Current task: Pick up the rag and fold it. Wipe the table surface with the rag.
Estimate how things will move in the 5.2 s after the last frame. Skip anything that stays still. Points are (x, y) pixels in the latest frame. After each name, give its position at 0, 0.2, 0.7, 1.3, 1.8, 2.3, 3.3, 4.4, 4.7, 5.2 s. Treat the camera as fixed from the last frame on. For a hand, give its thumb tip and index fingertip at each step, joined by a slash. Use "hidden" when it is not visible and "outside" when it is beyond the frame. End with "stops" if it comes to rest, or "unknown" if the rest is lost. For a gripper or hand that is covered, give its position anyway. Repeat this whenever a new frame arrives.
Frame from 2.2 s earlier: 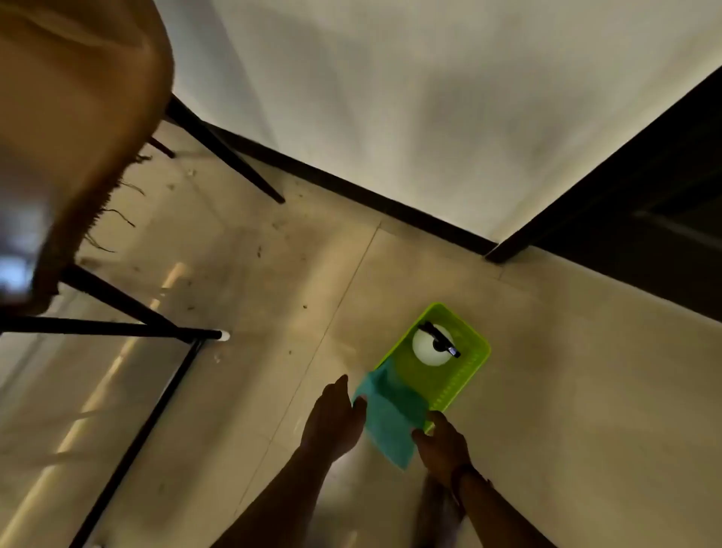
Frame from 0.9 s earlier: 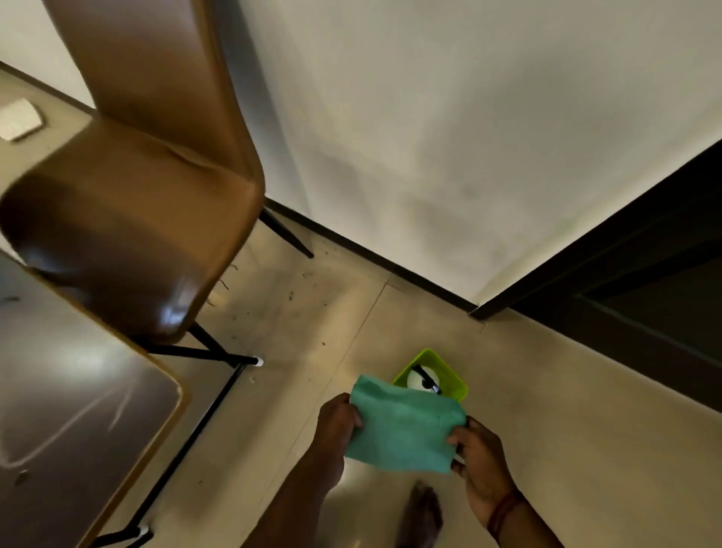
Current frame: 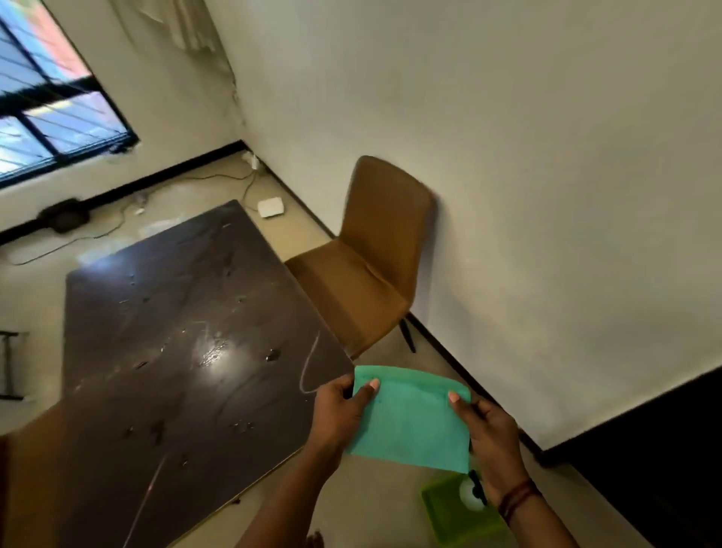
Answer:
green rag: (411, 418) (363, 406) (222, 427) (148, 413) (295, 376) (321, 380) (341, 378) (293, 371) (329, 351) (332, 369)
left hand: (376, 382)/(380, 387) (325, 397)/(322, 375) (151, 432)/(176, 423) (112, 429)/(97, 418) (229, 431)/(221, 422) (245, 454)/(235, 422) (268, 431)/(259, 403) (266, 442)/(260, 404) (240, 438)/(234, 401) (221, 476)/(203, 440)
right hand: (451, 398)/(443, 400) (399, 398)/(400, 383) (269, 403)/(255, 404) (187, 389)/(172, 383) (291, 380)/(292, 380) (326, 416)/(307, 380) (347, 401)/(324, 378) (286, 387)/(271, 368) (330, 367)/(315, 354) (336, 389)/(319, 374)

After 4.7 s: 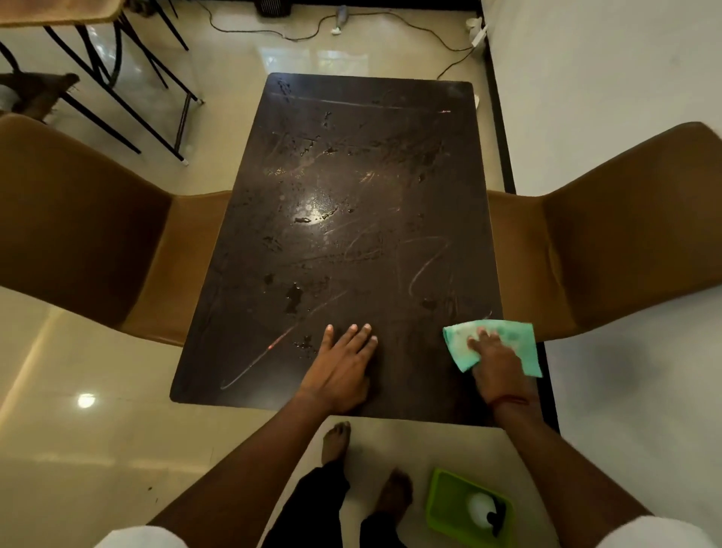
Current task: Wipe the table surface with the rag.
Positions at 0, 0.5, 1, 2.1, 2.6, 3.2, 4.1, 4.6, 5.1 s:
green rag: (493, 347) (487, 368) (482, 394) (362, 392) (353, 377) (405, 350) (325, 345) (316, 343) (308, 349)
left hand: (367, 373)/(376, 331) (334, 394)/(332, 347) (321, 422)/(316, 376) (245, 377)/(247, 339) (241, 357)/(246, 324) (240, 363)/(243, 318) (232, 366)/(243, 321) (228, 368)/(244, 322) (211, 363)/(234, 320)
right hand: (485, 364)/(473, 336) (479, 392)/(466, 360) (461, 426)/(452, 392) (346, 436)/(336, 396) (345, 417)/(328, 382) (410, 380)/(389, 351) (322, 362)/(302, 350) (312, 366)/(299, 355) (301, 370)/(290, 349)

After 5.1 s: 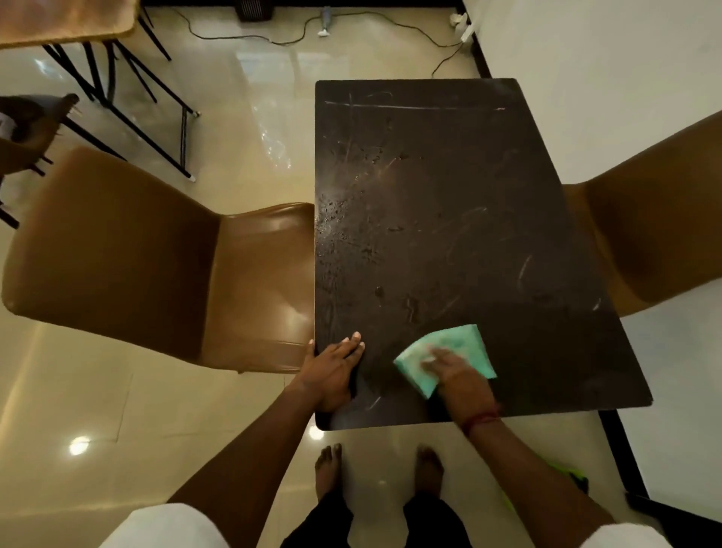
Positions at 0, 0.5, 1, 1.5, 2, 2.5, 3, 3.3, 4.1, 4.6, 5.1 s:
green rag: (446, 357) (459, 380) (429, 401) (387, 398) (368, 372) (377, 354) (394, 334) (461, 316) (396, 306) (359, 309) (358, 293)
left hand: (353, 385)/(362, 338) (344, 388)/(361, 341) (327, 381)/(358, 344) (318, 364)/(345, 332) (292, 358)/(314, 315) (324, 345)/(333, 307) (338, 325)/(336, 297) (342, 318)/(335, 299) (331, 323)/(334, 301) (314, 277)/(329, 256) (308, 270)/(331, 249)
right hand: (444, 379)/(426, 359) (453, 401)/(439, 377) (422, 452)/(405, 421) (382, 426)/(369, 413) (360, 412)/(348, 385) (374, 381)/(355, 362) (386, 356)/(369, 346) (434, 333)/(430, 313) (402, 322)/(386, 318) (362, 324)/(352, 322) (348, 328)/(344, 301)

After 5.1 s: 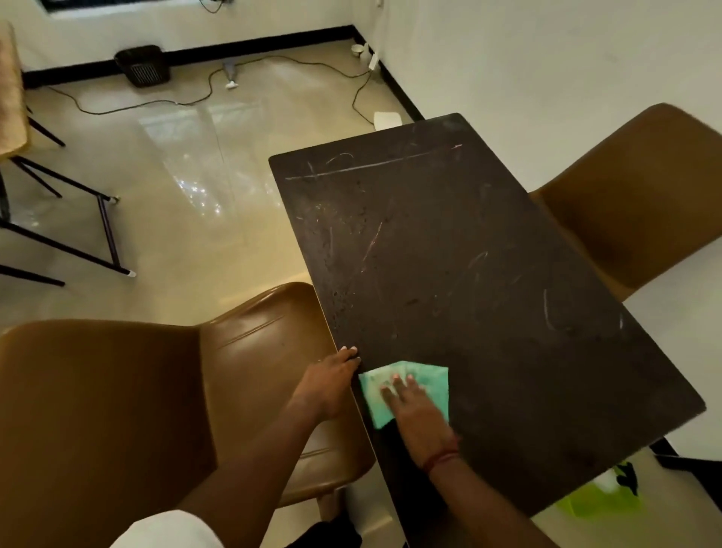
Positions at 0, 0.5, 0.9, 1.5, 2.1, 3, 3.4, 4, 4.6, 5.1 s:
green rag: (405, 391) (440, 385) (478, 385) (553, 365) (597, 342) (609, 320) (625, 316) (566, 314) (579, 285) (577, 260)
left hand: (344, 384)/(359, 350) (374, 382)/(368, 350) (425, 398)/(421, 356) (471, 401)/(456, 361) (482, 403)/(466, 358) (529, 356)/(499, 328) (506, 360)/(475, 331) (489, 353)/(464, 327) (488, 367)/(462, 328) (487, 374)/(463, 328)
right hand: (410, 437)/(393, 404) (446, 406)/(426, 391) (467, 410)/(453, 394) (558, 382)/(536, 368) (583, 346)/(572, 326) (597, 335)/(583, 311) (617, 333)/(603, 310) (573, 348)/(549, 321) (598, 297)/(567, 291) (587, 276)/(565, 262)

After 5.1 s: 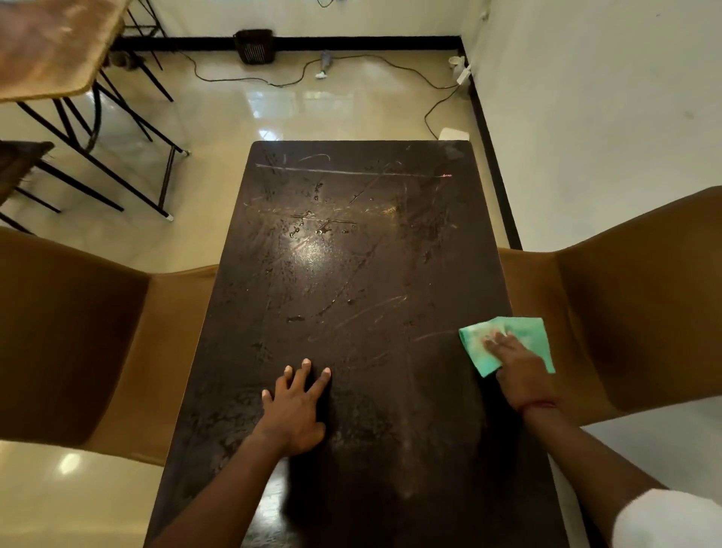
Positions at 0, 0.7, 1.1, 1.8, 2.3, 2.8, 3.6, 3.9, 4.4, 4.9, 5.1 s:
green rag: (507, 345) (400, 347) (395, 350) (402, 335) (397, 337) (318, 353) (259, 347) (271, 319) (229, 335) (225, 309) (262, 280)
left hand: (321, 425)/(327, 367) (272, 381)/(263, 345) (241, 360)/(233, 331) (226, 358)/(230, 328) (228, 349)/(231, 322) (225, 352)/(234, 321) (200, 347)/(214, 310) (176, 356)/(182, 322) (168, 376)/(168, 339) (176, 364)/(183, 334) (191, 361)/(198, 330)
right hand: (509, 368)/(492, 342) (393, 376)/(379, 349) (382, 393)/(371, 359) (394, 354)/(398, 312) (377, 357)/(382, 321) (313, 397)/(302, 355) (249, 396)/(238, 356) (267, 345)/(259, 312) (223, 368)/(212, 339) (233, 317)/(210, 296) (256, 293)/(251, 268)

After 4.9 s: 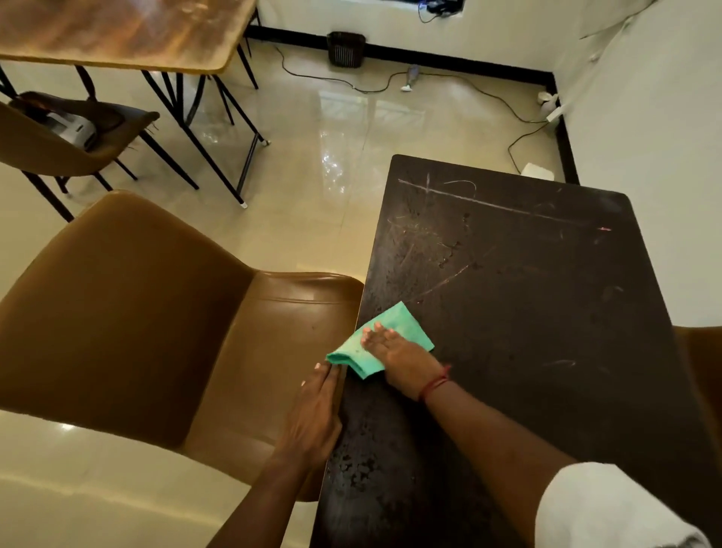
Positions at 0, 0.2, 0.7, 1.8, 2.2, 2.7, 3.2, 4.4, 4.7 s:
green rag: (381, 339) (420, 313) (451, 334) (580, 378) (631, 396) (663, 382) (607, 341) (540, 311) (552, 300)
left hand: (343, 398)/(336, 359) (354, 396)/(351, 357) (401, 388)/(396, 346) (507, 405)/(482, 363) (512, 392)/(489, 355) (512, 369)/(475, 335) (515, 395)/(472, 333) (516, 396)/(475, 333) (512, 386)/(476, 332)
right hand: (390, 350)/(367, 321) (413, 327)/(406, 296) (461, 358)/(439, 328) (589, 430)/(564, 386) (638, 442)/(616, 398) (665, 415)/(651, 376) (617, 372)/(597, 337) (530, 341)/(524, 309) (545, 315)/(544, 291)

